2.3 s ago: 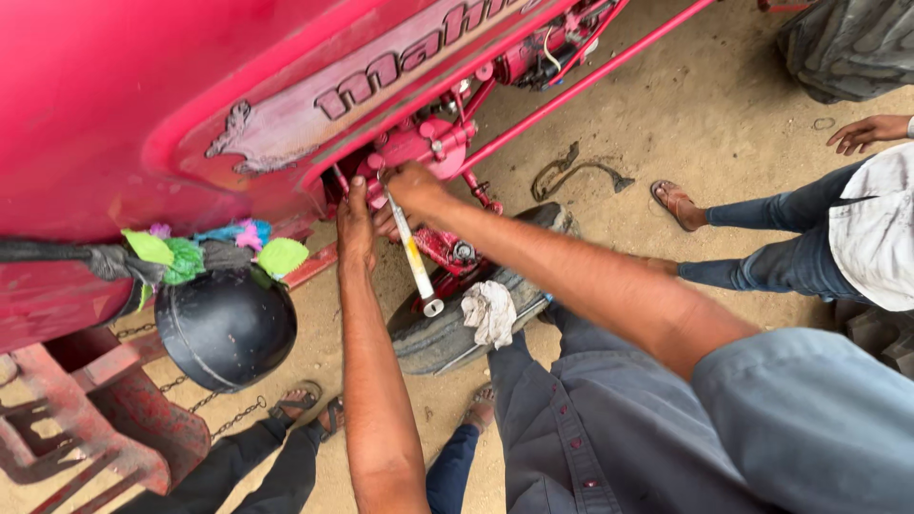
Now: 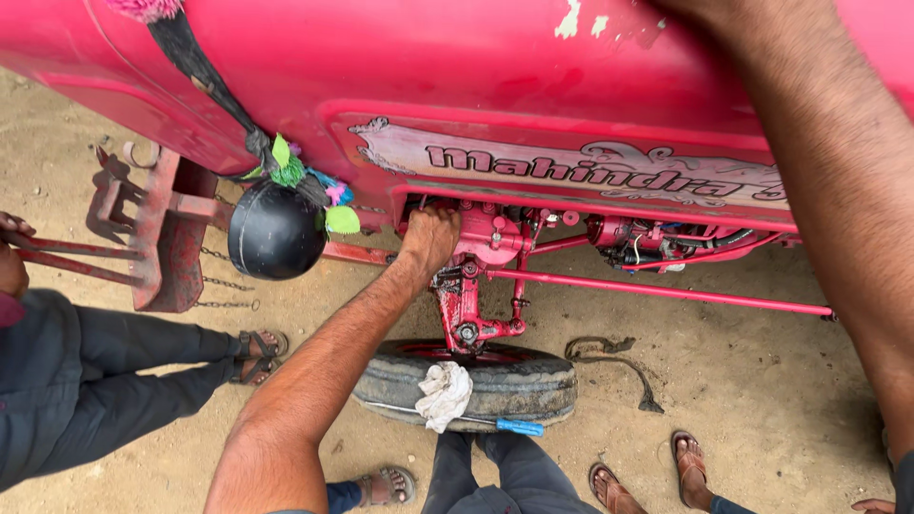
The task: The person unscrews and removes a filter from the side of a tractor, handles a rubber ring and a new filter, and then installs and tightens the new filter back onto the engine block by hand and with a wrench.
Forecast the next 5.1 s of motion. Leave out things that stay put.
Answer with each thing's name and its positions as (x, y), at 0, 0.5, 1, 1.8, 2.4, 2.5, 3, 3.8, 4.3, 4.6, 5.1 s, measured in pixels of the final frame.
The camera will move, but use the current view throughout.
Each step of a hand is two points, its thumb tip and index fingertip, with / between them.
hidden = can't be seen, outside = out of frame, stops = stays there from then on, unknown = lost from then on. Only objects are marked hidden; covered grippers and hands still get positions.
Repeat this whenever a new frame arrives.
left hand: (446, 230)/(444, 219) (451, 219)/(445, 215) (456, 227)/(449, 218) (471, 262)/(474, 244) (482, 244)/(483, 233) (477, 245)/(473, 240) (476, 241)/(459, 238) (475, 288)/(448, 242) (475, 281)/(462, 244) (475, 281)/(459, 242) (476, 284)/(451, 242)

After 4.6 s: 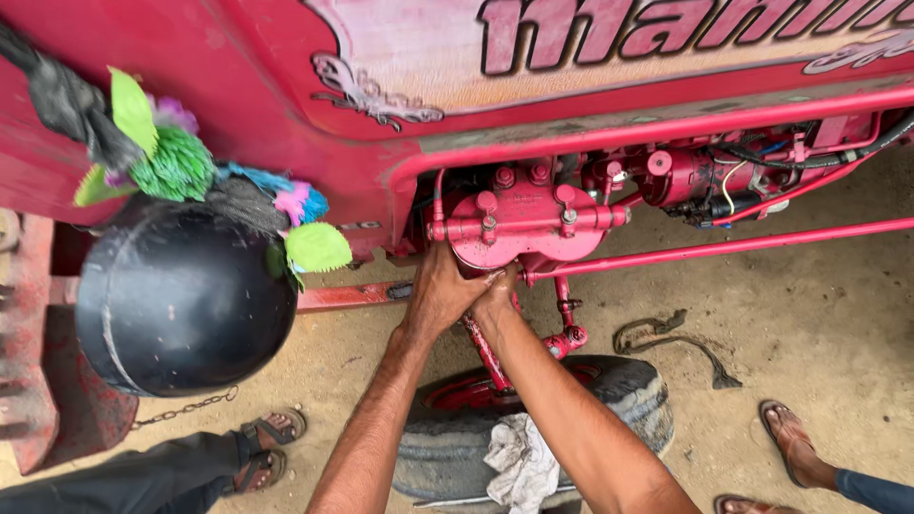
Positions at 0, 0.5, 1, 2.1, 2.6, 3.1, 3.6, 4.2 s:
red filter canister with white top: (477, 268) (475, 260) (471, 263) (399, 328) (397, 343) (402, 358) (426, 355) (460, 347)
black rubber ring: hidden hidden hidden hidden hidden (543, 299) (631, 295) (636, 303)
left hand: (498, 273)/(462, 226) (498, 278)/(451, 229) (492, 290)/(451, 242) (429, 355)/(377, 311) (430, 368)/(374, 324) (435, 380)/(378, 341) (459, 389)/(401, 335) (496, 386)/(438, 326)
right hand: (509, 243)/(473, 229) (498, 255)/(475, 245) (508, 273)/(504, 265) (491, 266)/(494, 259) (473, 288)/(468, 286) (572, 316)/(572, 310) (655, 323)/(657, 317) (667, 321)/(663, 313)

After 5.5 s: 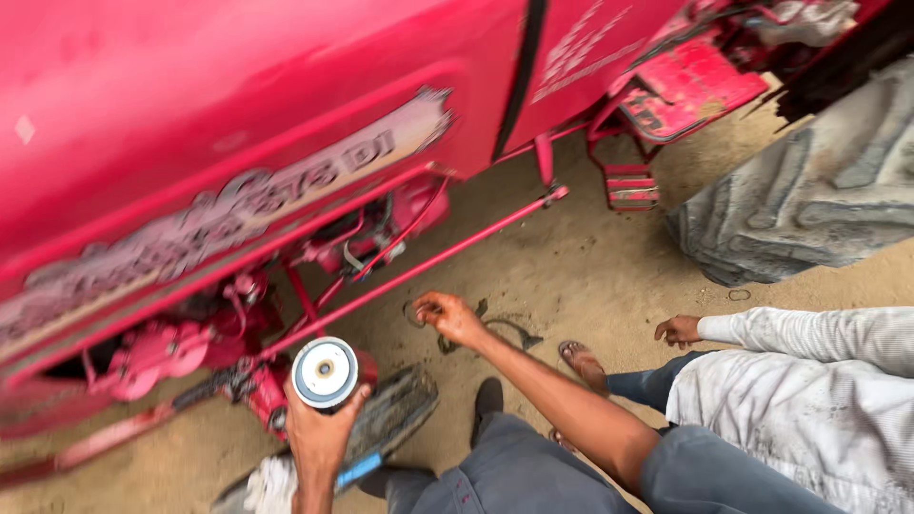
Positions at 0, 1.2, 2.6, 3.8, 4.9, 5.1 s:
red filter canister with white top: (328, 373) (700, 296) (860, 275) hidden hidden hidden
black rubber ring: (416, 313) hidden hidden (362, 445) stops
white rag: (270, 485) (270, 485) (270, 485) (270, 485) outside outside
left hand: (366, 389)/(308, 364) (694, 337)/(697, 275) (852, 314)/(838, 244) (555, 343)/(530, 324) outside outside
right hand: (422, 313)/(418, 306) (577, 358)/(580, 353) (638, 317)/(645, 302) (632, 302)/(626, 302) outside (391, 496)/(389, 503)

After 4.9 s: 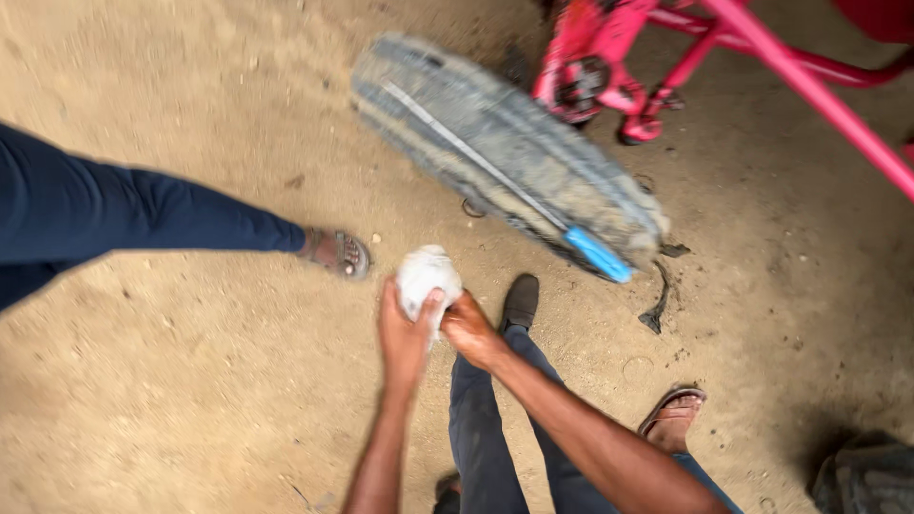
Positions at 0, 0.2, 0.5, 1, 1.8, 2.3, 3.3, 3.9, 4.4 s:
black rubber ring: (473, 207) (473, 207) (473, 207) (470, 289) outside outside outside outside outside
white rag: (427, 283) (428, 312) (433, 356) (386, 382) (511, 123) (523, 82) (505, 138) stops
left hand: (399, 283)/(392, 271) (421, 309)/(419, 301) (416, 345)/(421, 339) (403, 364)/(378, 351) (507, 132)/(484, 88) (510, 118)/(527, 69) outside outside outside
right hand: (426, 310)/(415, 295) (466, 294)/(456, 294) (517, 207)/(522, 206) (494, 293)/(491, 294) outside outside outside outside outside

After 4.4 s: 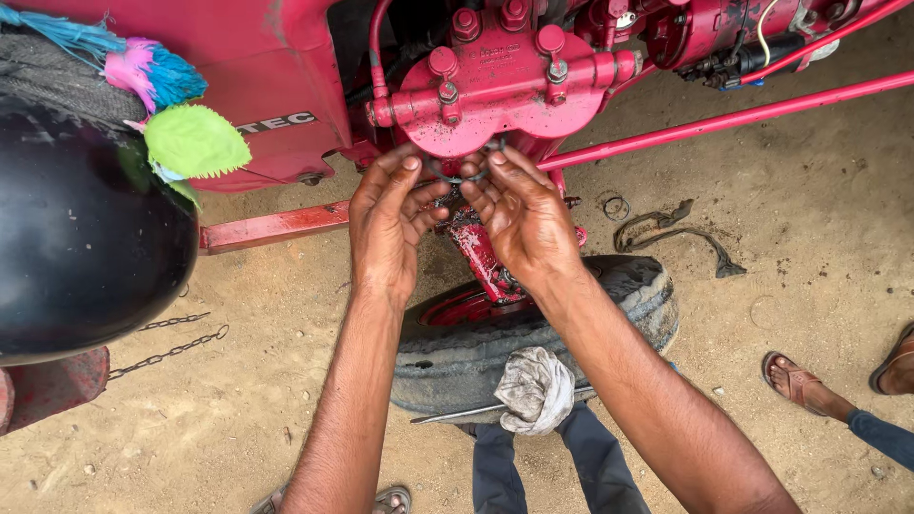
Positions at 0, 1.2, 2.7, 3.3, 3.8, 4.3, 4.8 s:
left hand: (412, 169)/(415, 156) (399, 145)/(400, 126) (449, 132)/(452, 132) (442, 129)/(443, 131) (444, 134)/(438, 134) (426, 134)/(425, 136) (431, 141)/(421, 148)
right hand: (503, 160)/(489, 151) (496, 141)/(492, 134) (469, 154)/(491, 113) (498, 102)/(476, 101) (496, 110)/(480, 116) (459, 127)/(442, 130) (454, 177)/(438, 159)

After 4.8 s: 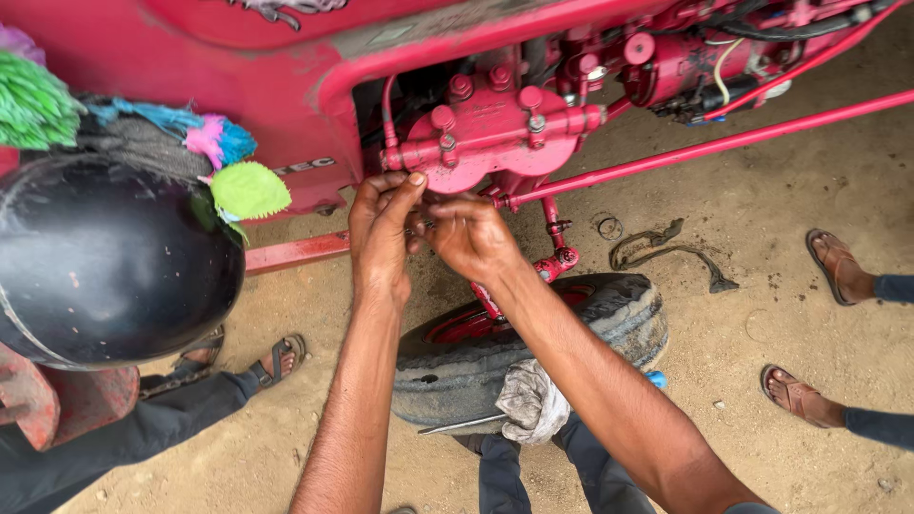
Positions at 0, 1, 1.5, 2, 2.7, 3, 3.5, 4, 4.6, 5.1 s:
red filter canister with white top: hidden hidden hidden outside outside outside outside outside outside (848, 179)
white rag: (533, 401) (518, 401) (496, 404) outside outside outside outside outside outside (647, 464)
left hand: (415, 177)/(407, 183) (479, 355)/(479, 342) (485, 374)/(486, 349) (869, 301)/(863, 308) outside outside outside outside outside/(879, 303) (586, 402)/(549, 393)
right hand: (439, 205)/(424, 190) (526, 376)/(539, 367) (544, 442)/(530, 391) outside outside outside outside outside outside (898, 230)/(883, 71)

